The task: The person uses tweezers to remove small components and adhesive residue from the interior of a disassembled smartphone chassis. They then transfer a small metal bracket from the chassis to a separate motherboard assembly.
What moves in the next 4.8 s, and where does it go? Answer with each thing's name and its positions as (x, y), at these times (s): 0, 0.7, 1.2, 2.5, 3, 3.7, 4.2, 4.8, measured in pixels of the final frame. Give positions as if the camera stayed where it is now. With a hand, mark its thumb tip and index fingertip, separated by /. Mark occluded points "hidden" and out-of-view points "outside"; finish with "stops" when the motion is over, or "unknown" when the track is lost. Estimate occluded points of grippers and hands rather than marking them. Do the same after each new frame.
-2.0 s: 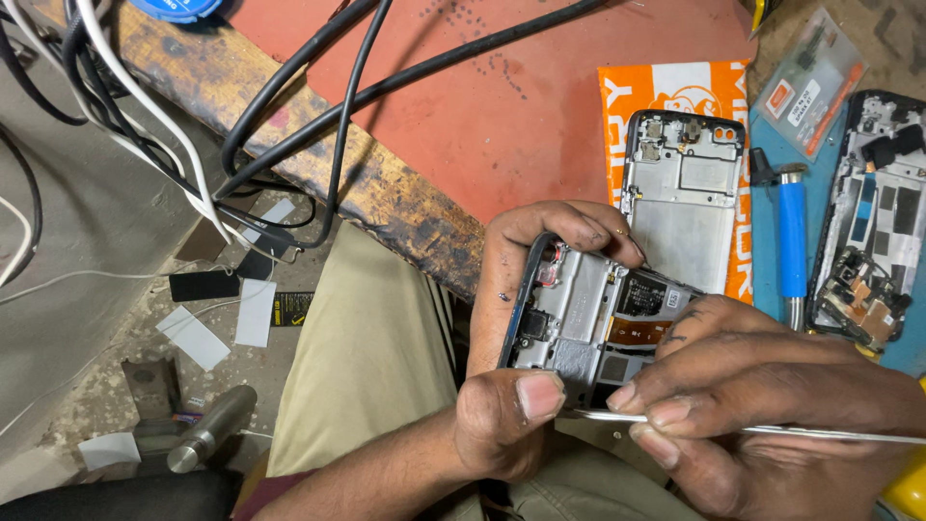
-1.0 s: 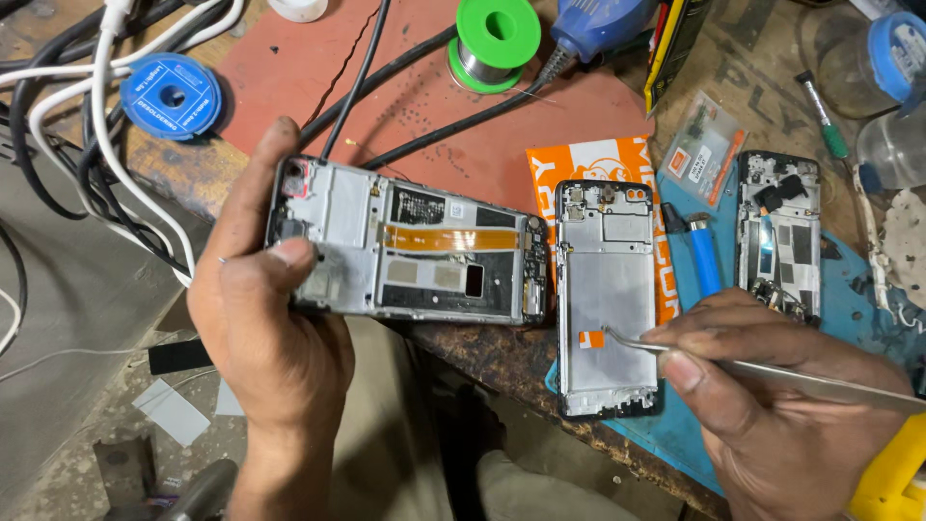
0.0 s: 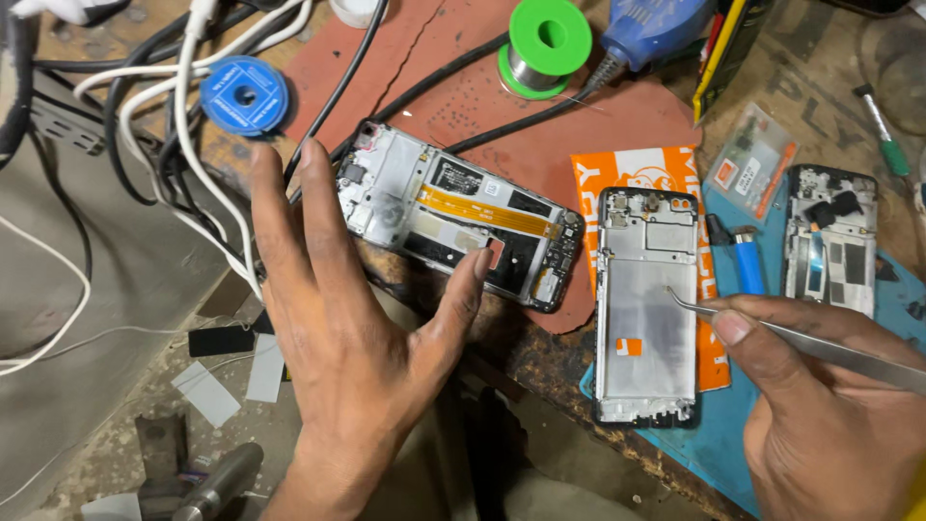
metal tweezers: (810, 344) (817, 323) (798, 330) (735, 370) (735, 367) (735, 364) (722, 372) (713, 383)
bare silver phone frame: (647, 305) (665, 291) (663, 327) (655, 344) stops
thin black cable: (321, 119) (385, 156) stops
left hand: (473, 250)/(304, 152) (658, 458)/(675, 423) outside/(743, 487) (599, 366)/(592, 339) (595, 369)/(587, 337) (598, 365)/(589, 332) (599, 361)/(593, 321) (593, 367)/(597, 314)
right hand: (733, 320)/(747, 310) (738, 314)/(755, 300) (712, 316)/(728, 304) (642, 349)/(662, 324) (643, 354)/(664, 326) (640, 354)/(661, 322) (635, 340)/(657, 320) (627, 351)/(653, 323)

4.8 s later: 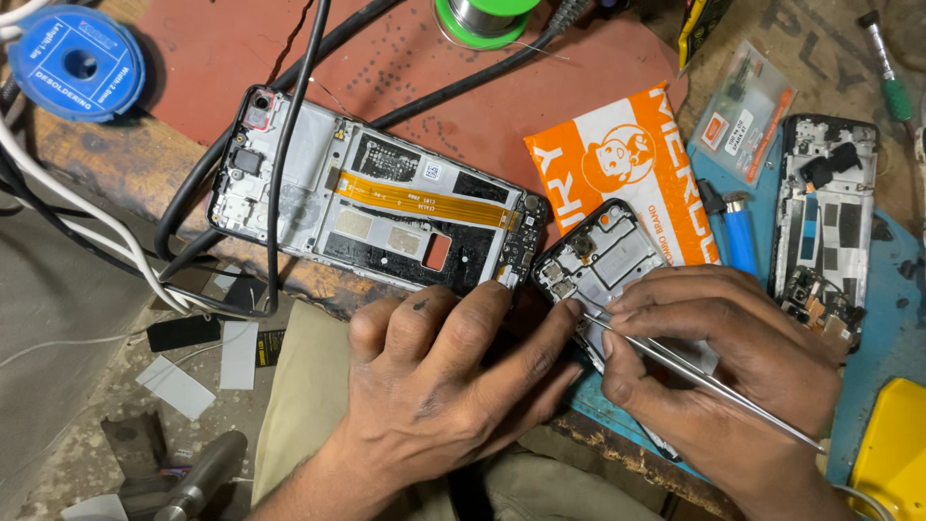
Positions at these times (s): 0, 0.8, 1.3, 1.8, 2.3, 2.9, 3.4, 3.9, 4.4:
metal tweezers: (702, 376) (709, 372) (720, 395) (699, 384) (698, 387) (700, 376) (699, 380) (681, 390) (668, 398)
left hand: (568, 360)/(570, 304) (567, 367)/(571, 313) (548, 373)/(548, 327) (557, 373)/(549, 322) (579, 386)/(566, 309) (594, 389)/(565, 321) (585, 388)/(556, 316) (581, 386)/(554, 317) (577, 387)/(554, 319)
right hand: (605, 340)/(634, 310) (612, 336)/(641, 309) (608, 354)/(634, 328) (608, 352)/(628, 322) (598, 350)/(626, 325) (603, 341)/(630, 319) (596, 345)/(625, 324) (596, 342)/(621, 327) (590, 340)/(616, 330)

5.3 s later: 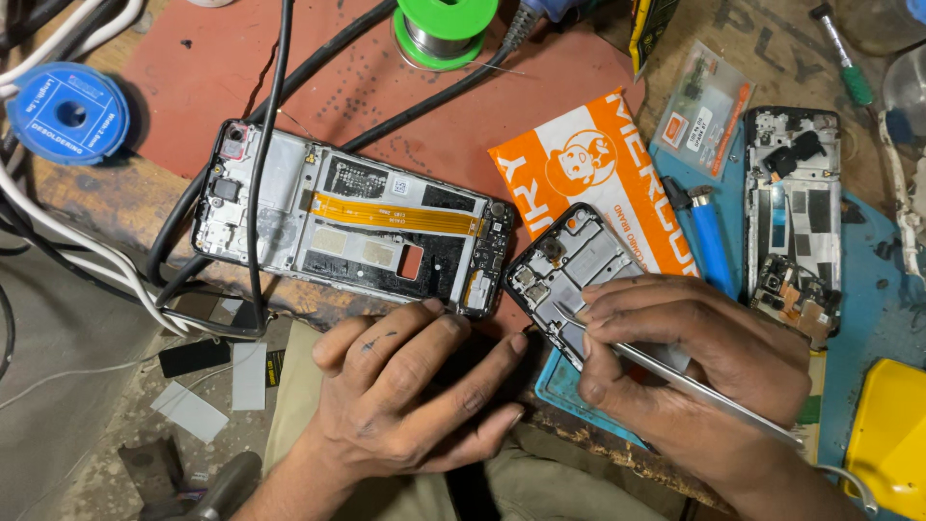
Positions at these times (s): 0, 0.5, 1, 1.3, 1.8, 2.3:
metal tweezers: (680, 378) (716, 355) (709, 344) (688, 339) (805, 337) outside
left hand: (522, 401)/(517, 344) (408, 427)/(387, 403) (164, 373)/(142, 378) (202, 259)/(172, 248) (511, 332)/(497, 325) (501, 316)/(485, 298)
right hand: (583, 343)/(609, 316) (614, 314)/(645, 295) (616, 298)/(643, 281) (598, 299)/(636, 290) (887, 324)/(715, 278) outside

